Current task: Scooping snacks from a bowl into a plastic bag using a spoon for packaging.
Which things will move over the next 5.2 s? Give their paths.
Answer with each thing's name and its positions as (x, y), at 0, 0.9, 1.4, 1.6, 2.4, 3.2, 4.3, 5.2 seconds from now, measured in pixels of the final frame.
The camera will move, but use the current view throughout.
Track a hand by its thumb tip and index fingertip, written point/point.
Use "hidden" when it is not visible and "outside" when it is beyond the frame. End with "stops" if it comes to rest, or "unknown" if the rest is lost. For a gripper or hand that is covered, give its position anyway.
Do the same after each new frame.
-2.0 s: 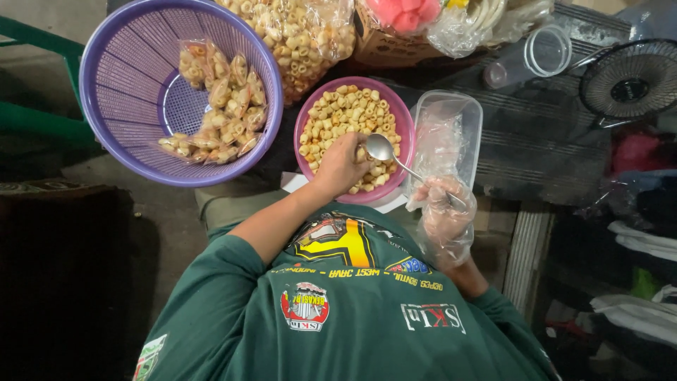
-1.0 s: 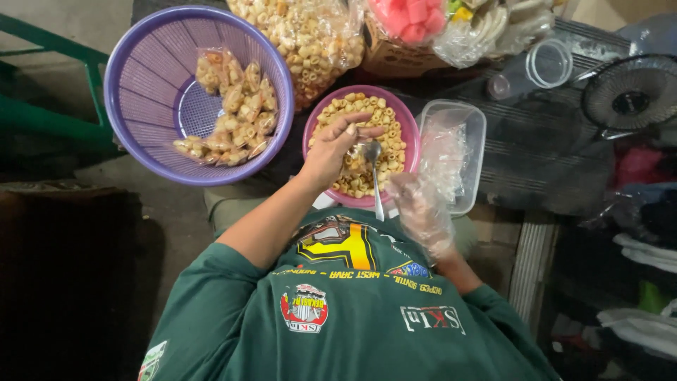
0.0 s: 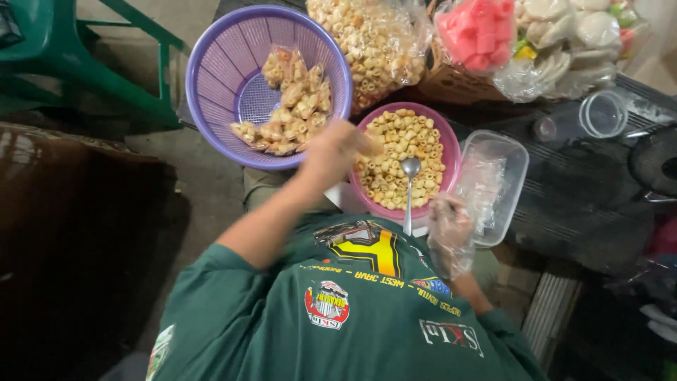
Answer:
small clear snack bag: (366, 144) (277, 69) (279, 65) stops
small clear snack bag: hidden hidden hidden hidden hidden (485, 205) (437, 181) (435, 184)
left hand: (362, 141)/(363, 143) (266, 91)/(264, 89) (273, 85)/(267, 87) (263, 86)/(260, 92) (405, 168)/(407, 160) (424, 195)/(420, 176) (426, 195)/(440, 163) (426, 200)/(423, 187)
right hand: (438, 201)/(435, 198) (450, 207)/(449, 213) (454, 209)/(451, 215) (467, 211)/(466, 217) (485, 197)/(497, 193) (482, 212)/(489, 207) (442, 185)/(440, 184) (430, 187)/(428, 184)

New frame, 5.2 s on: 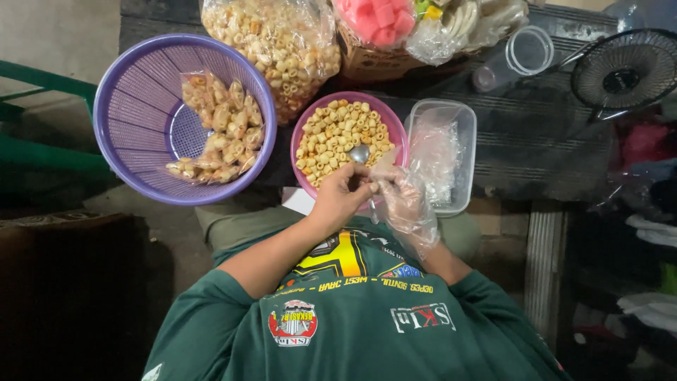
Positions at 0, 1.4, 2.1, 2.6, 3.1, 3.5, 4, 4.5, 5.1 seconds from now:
small clear snack bag: (383, 168) (373, 176) (367, 179) (369, 180) (368, 180) (366, 180) (370, 181) (369, 182) (359, 174)
left hand: (377, 187)/(371, 175) (368, 184)/(374, 180) (361, 187)/(364, 185) (363, 186)/(363, 185) (365, 186)/(362, 186) (367, 188)/(362, 189) (381, 201)/(368, 192) (369, 194)/(362, 192) (355, 180)/(355, 184)
right hand: (380, 173)/(377, 171) (378, 174)/(376, 180) (359, 184)/(365, 184) (366, 185)/(364, 177) (370, 182)/(370, 175) (371, 178)/(372, 174) (375, 174)/(381, 170) (366, 181)/(376, 172) (371, 189)/(371, 193)

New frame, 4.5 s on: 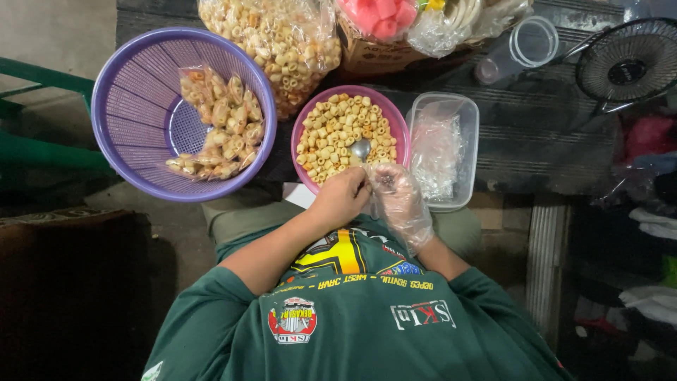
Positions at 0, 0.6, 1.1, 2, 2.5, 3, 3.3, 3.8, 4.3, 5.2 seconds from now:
metal spoon: (363, 159) (363, 159) (363, 159) (363, 159) (363, 159) (363, 159) (363, 159) (368, 168) (418, 167) (414, 178)
small clear snack bag: (370, 177) (360, 170) (357, 174) (361, 178) (356, 181) (355, 171) (332, 151) (313, 152) (318, 159) (325, 161)
left hand: (370, 189)/(363, 188) (357, 176)/(356, 180) (353, 168)/(346, 173) (355, 194)/(359, 176) (355, 192)/(364, 175) (363, 182)/(354, 158) (345, 160)/(333, 130) (334, 159)/(319, 132) (340, 168)/(326, 143) (342, 170)/(334, 147)
right hand: (368, 176)/(377, 167) (373, 184)/(372, 188) (362, 192)/(360, 195) (355, 200)/(359, 196) (352, 198)/(357, 192) (365, 194)/(357, 168) (370, 192)/(370, 194) (371, 190)/(374, 185) (430, 167)/(423, 165) (431, 169)/(420, 171)

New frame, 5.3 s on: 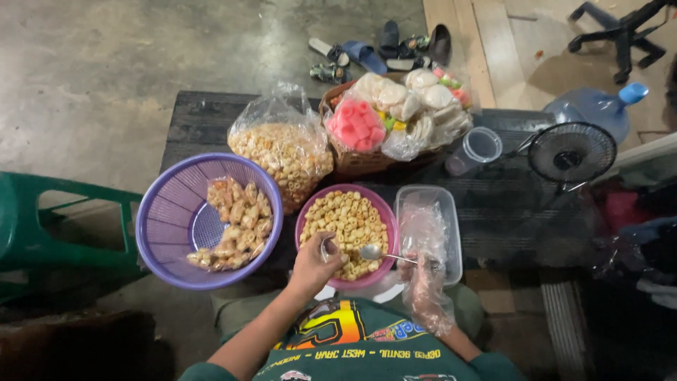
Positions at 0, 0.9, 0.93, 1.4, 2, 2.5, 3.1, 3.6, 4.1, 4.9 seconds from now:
metal spoon: (398, 257) (388, 249) (388, 250) (388, 247) (396, 241) (391, 235) (388, 230) (395, 240) (371, 243) (317, 245)
small clear snack bag: (328, 250) (322, 234) (324, 235) (318, 236) (332, 236) (323, 231) (330, 237) (337, 241) (345, 248) (279, 219)
left hand: (342, 254)/(334, 235) (342, 244)/(323, 218) (344, 245)/(324, 218) (333, 240)/(322, 224) (346, 244)/(333, 220) (340, 240)/(326, 216) (343, 244)/(331, 222) (345, 246)/(337, 226) (358, 260)/(350, 232) (297, 220)/(275, 199)
right hand: (421, 251)/(410, 254) (406, 238)/(399, 245) (409, 241)/(403, 246) (410, 243)/(394, 241) (428, 241)/(415, 245) (417, 244)/(408, 244) (398, 238)/(402, 247) (433, 242)/(419, 244) (403, 240)/(398, 251) (340, 275)/(338, 272)

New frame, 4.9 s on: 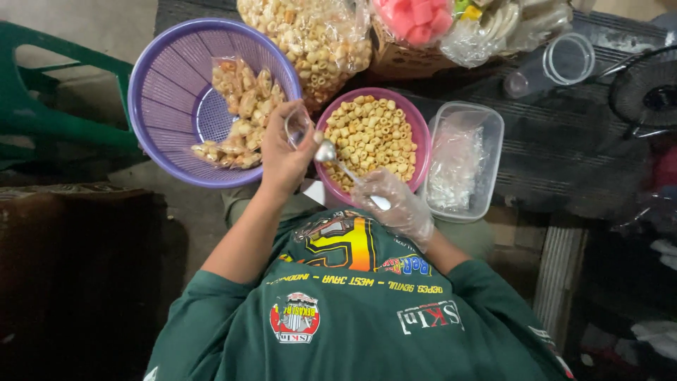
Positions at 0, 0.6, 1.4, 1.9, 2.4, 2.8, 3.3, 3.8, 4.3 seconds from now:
metal spoon: (349, 174) (404, 181) (419, 181) (424, 174) (400, 177) (423, 173) (413, 182) (425, 180) (420, 183)
small clear snack bag: (298, 127) (328, 147) (351, 158) (352, 153) (349, 153) (342, 153) (346, 157) (351, 158) (366, 167)
left hand: (320, 131)/(296, 101) (347, 154)/(329, 121) (361, 169)/(352, 136) (359, 168)/(352, 138) (357, 162)/(349, 136) (354, 163)/(344, 138) (358, 167)/(348, 140) (360, 169)/(353, 142) (370, 178)/(370, 151)
right hand: (359, 200)/(358, 196) (408, 203)/(406, 200) (443, 181)/(433, 179) (447, 176)/(440, 176) (415, 178)/(419, 177) (447, 175)/(446, 175) (429, 180)/(432, 179) (454, 179)/(444, 180) (439, 185)/(434, 185)

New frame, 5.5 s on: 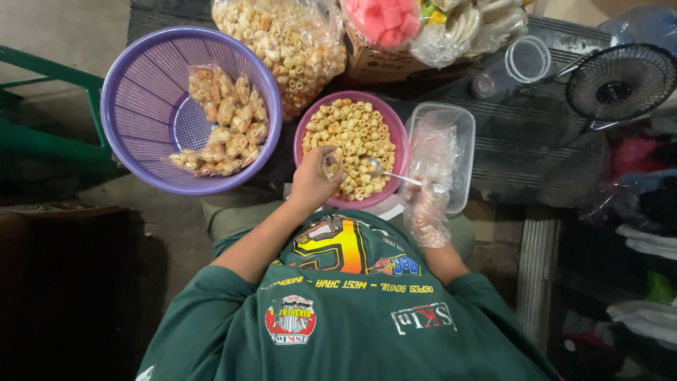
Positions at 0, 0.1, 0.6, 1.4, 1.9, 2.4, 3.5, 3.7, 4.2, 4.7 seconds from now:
metal spoon: (403, 178) (406, 178) (415, 172) (406, 191) (397, 175) (399, 172) (407, 161) (392, 142) (344, 137) (373, 171)
small clear snack bag: (332, 165) (332, 165) (344, 164) (324, 147) (322, 157) (326, 158) (320, 158) (317, 163) stops
left hand: (343, 176)/(333, 149) (345, 176)/(334, 148) (351, 174)/(343, 148) (341, 156)/(326, 131) (341, 166)/(326, 140) (341, 167)/(328, 140) (339, 166)/(324, 134) (334, 171)/(319, 144) (330, 176)/(315, 150) (334, 172)/(320, 148)
right hand: (424, 173)/(415, 176) (429, 174)/(420, 176) (448, 173)/(433, 172) (433, 177)/(422, 185) (417, 169)/(411, 173) (418, 168)/(411, 168) (419, 167)/(412, 173) (393, 160)/(391, 160) (349, 161)/(342, 154) (379, 196)/(373, 191)

